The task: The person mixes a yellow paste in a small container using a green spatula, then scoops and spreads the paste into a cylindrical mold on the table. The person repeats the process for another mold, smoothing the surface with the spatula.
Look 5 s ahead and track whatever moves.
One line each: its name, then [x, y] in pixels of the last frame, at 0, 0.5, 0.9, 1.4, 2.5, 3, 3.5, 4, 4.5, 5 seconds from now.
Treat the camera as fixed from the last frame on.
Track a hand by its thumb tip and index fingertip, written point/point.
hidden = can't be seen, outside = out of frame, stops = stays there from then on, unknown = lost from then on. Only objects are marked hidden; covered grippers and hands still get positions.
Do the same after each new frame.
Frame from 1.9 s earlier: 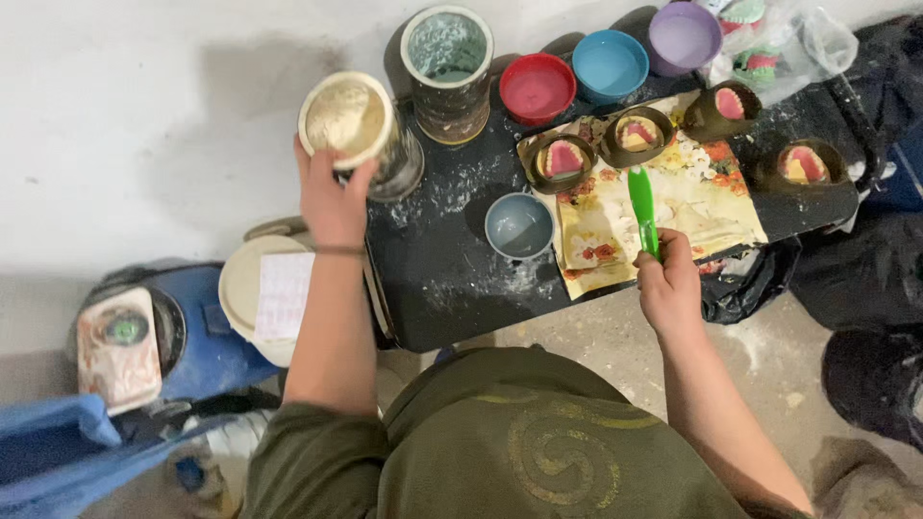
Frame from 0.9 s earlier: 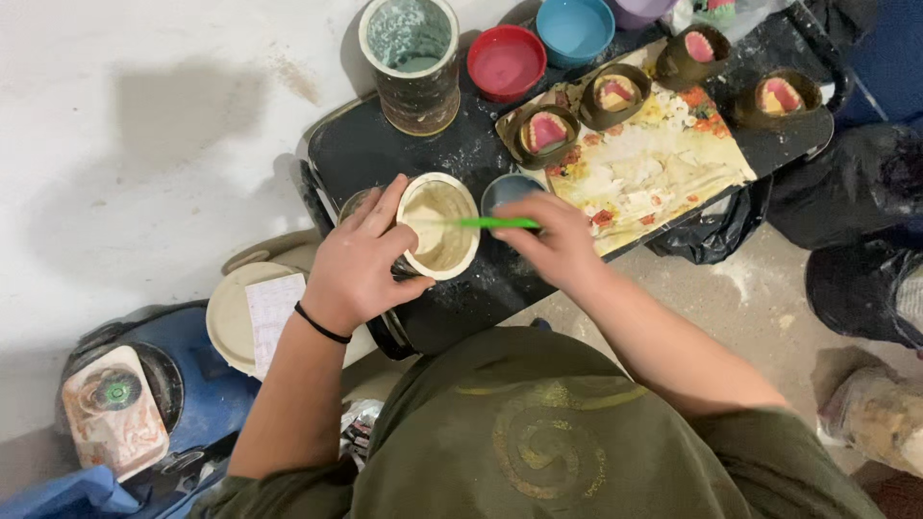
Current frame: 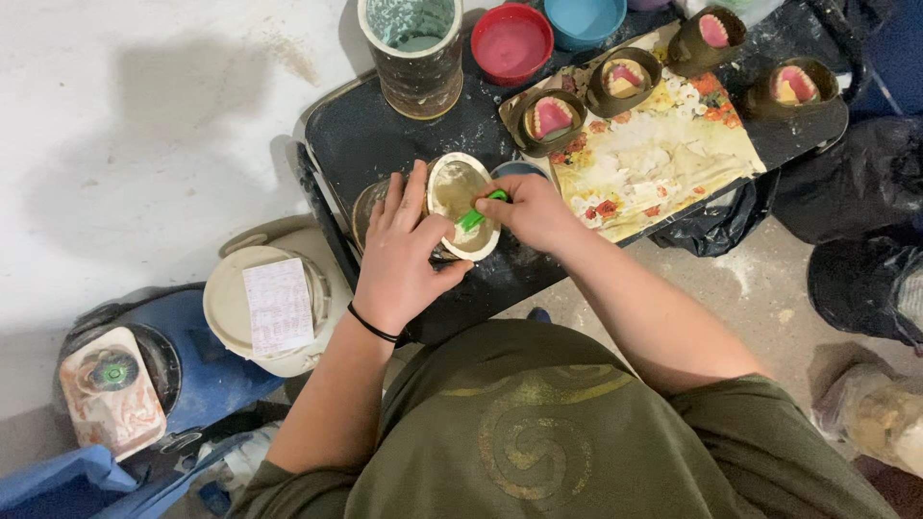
green spatula: [477, 213] [489, 206] [537, 170] [545, 194] [491, 209] [573, 172] [493, 193] [476, 226] [498, 205] [562, 184]
right hand: [480, 209]/[477, 207] [508, 185]/[503, 185] [578, 147]/[571, 146] [564, 206]/[551, 196] [508, 192]/[503, 191] [604, 161]/[600, 157] [518, 200]/[501, 189] [482, 217]/[474, 208] [520, 191]/[515, 186] [583, 186]/[577, 174]

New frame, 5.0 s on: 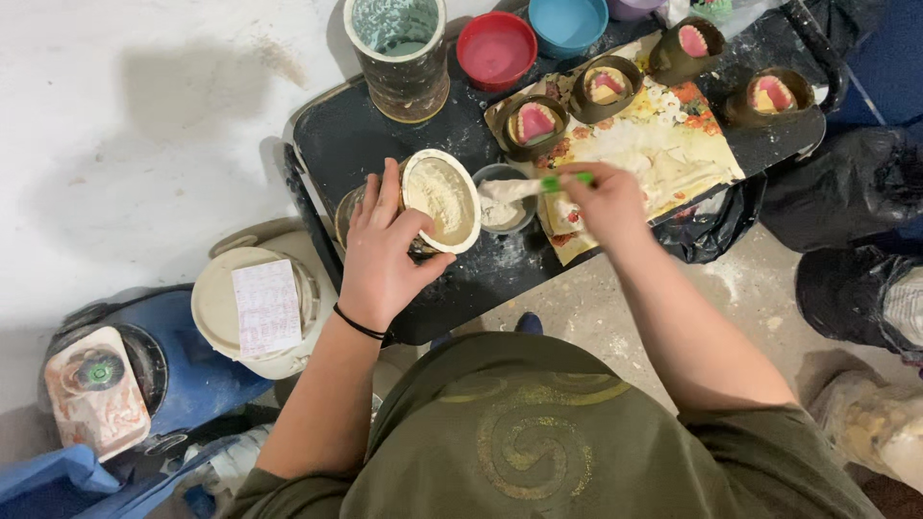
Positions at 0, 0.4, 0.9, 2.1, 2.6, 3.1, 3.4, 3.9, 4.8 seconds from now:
cylindrical canister of cream powder: [417, 206] [416, 212] [417, 215] [408, 205] [411, 210] [415, 218] [419, 215] [399, 201] [318, 107]
green spatula: [539, 186] [512, 182] [456, 229] [538, 187] [515, 179] [456, 225] [473, 219] [542, 185] [533, 220]
left hand: [446, 253]/[427, 233] [447, 259]/[428, 239] [452, 265]/[432, 244] [433, 250]/[409, 230] [441, 258]/[418, 238] [452, 265]/[430, 248] [454, 262]/[432, 244] [420, 244]/[393, 233] [379, 164]/[344, 134]
right hand: [559, 188]/[554, 176] [546, 179]/[529, 164] [461, 222]/[456, 216] [556, 187]/[550, 177] [548, 163]/[535, 154] [463, 218]/[460, 209] [489, 208]/[484, 204] [564, 190]/[556, 176] [533, 194]/[532, 193]

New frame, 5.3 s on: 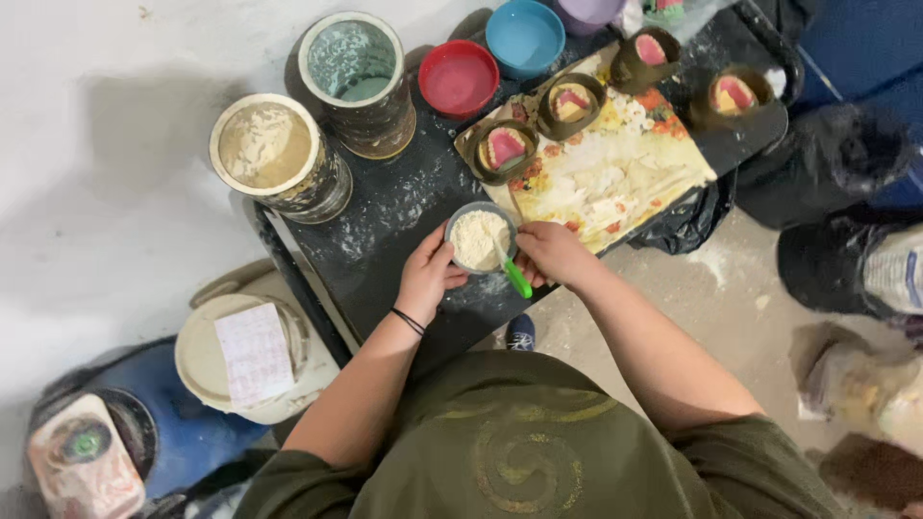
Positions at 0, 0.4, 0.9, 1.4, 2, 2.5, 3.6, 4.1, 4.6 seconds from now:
small gray mixing bowl: [480, 238] [497, 236] [502, 235] [513, 236] [508, 234] stops
dark cylindrical mold with denture: [503, 150] [503, 150] [499, 150] [602, 179] [619, 177] stops
red plastic bowl: [459, 78] [459, 78] [459, 78] [459, 78] [459, 78] [454, 81] [558, 197] stops
left hand: [450, 242]/[446, 224] [457, 245]/[454, 229] [455, 251]/[448, 238] [463, 252]/[455, 233] [463, 245]/[461, 225] [461, 247]/[461, 230] [465, 235]/[467, 218] stops
right hand: [516, 238]/[510, 247] [560, 140]/[551, 142] [527, 184]/[483, 124] [619, 216]/[587, 149] [575, 192]/[553, 133] [464, 121]/[472, 109] [582, 239]/[589, 220] stops

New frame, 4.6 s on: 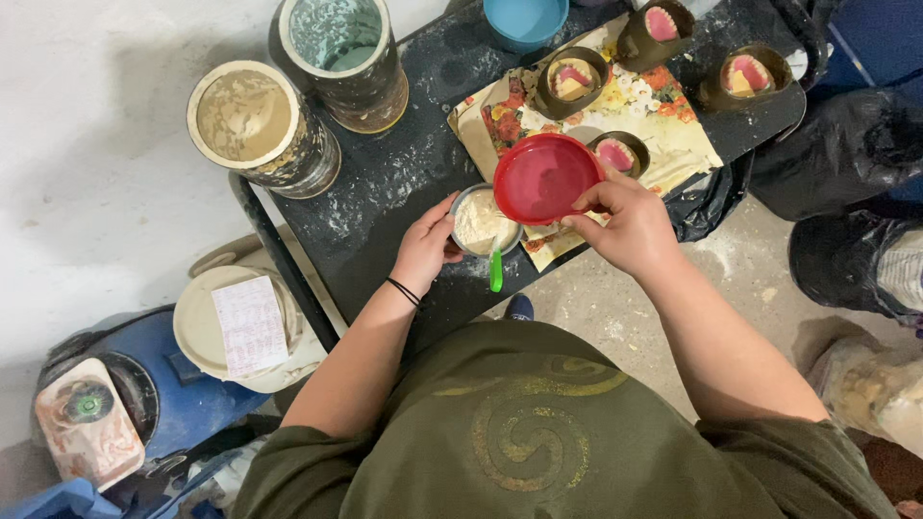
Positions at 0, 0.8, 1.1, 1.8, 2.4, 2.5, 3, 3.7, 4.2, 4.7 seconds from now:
green spatula: [496, 261] [496, 261] [496, 261] [496, 261] [523, 211] [528, 210] [514, 216] stops
red plastic bowl: [547, 179] [540, 157] [479, 74] [453, 51] stops
left hand: [450, 216]/[456, 199] [450, 216]/[456, 198] [447, 221]/[452, 201] [449, 227]/[451, 206] [495, 263]/[462, 182] [498, 269]/[467, 182] [496, 263]/[467, 189] stops
right hand: [569, 219]/[578, 202] [559, 200]/[568, 189] [488, 128]/[499, 117] [511, 146]/[501, 113] [520, 225]/[510, 214] [523, 222]/[511, 213] [505, 232]/[498, 218] [505, 234]/[503, 223] [508, 230]/[501, 222] [504, 226]/[501, 218]

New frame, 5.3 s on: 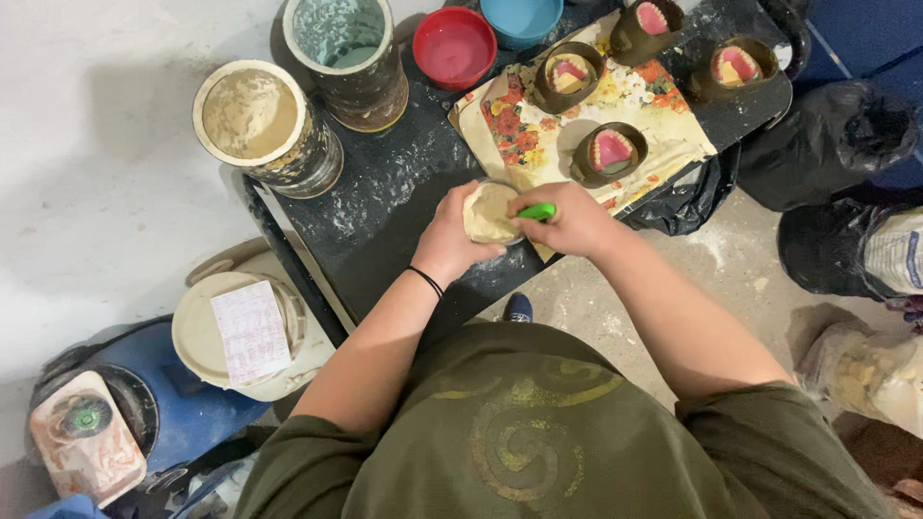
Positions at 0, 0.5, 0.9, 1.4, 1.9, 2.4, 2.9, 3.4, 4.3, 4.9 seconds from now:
red plastic bowl: [454, 48] [454, 48] [454, 48] [474, 53] [549, 159] [556, 171] [558, 170] [558, 172] [456, 49] [449, 49]
left hand: [504, 247]/[475, 185] [502, 248]/[475, 183] [499, 263]/[455, 179] [476, 285]/[438, 214] [490, 291]/[453, 219] [492, 298]/[457, 230] [492, 299]/[457, 231] [491, 298]/[457, 233] [479, 293]/[434, 231] [497, 256]/[458, 173]
right hand: [515, 228]/[511, 215] [515, 228]/[506, 216] [495, 102]/[488, 57] [484, 101]/[495, 94] [559, 209]/[577, 190] [573, 211]/[587, 196] [575, 213]/[588, 196] [580, 212]/[592, 196] [471, 88]/[480, 81] [532, 200]/[514, 140]

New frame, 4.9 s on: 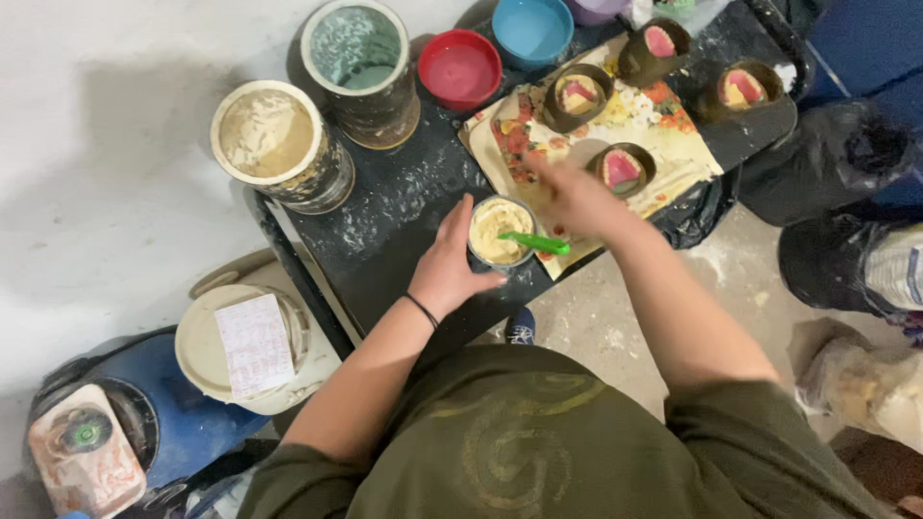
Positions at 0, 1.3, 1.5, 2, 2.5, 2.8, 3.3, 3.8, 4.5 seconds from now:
green spatula: [531, 241] [546, 238] [526, 233] [531, 229] [536, 214] [530, 206] [518, 191] [521, 206] hidden
small gray mixing bowl: [500, 232] [505, 235] [503, 232] [505, 235] [493, 221] [511, 232] [512, 223] [505, 206] [517, 219]
left hand: [507, 278]/[467, 195] [517, 272]/[489, 200] [518, 271]/[492, 201] [516, 267]/[491, 198] [442, 216]/[470, 178] [451, 186]/[514, 178] [487, 190]/[510, 177] [465, 180]/[486, 162] [476, 190]/[505, 180]
right hand: [541, 222]/[523, 162] [531, 247]/[527, 241] [512, 248]/[510, 232] [509, 243]/[509, 231] [546, 220]/[545, 205] [517, 218]/[515, 215] [551, 175]/[544, 176] [556, 222]/[569, 226] [562, 204]/[565, 210]

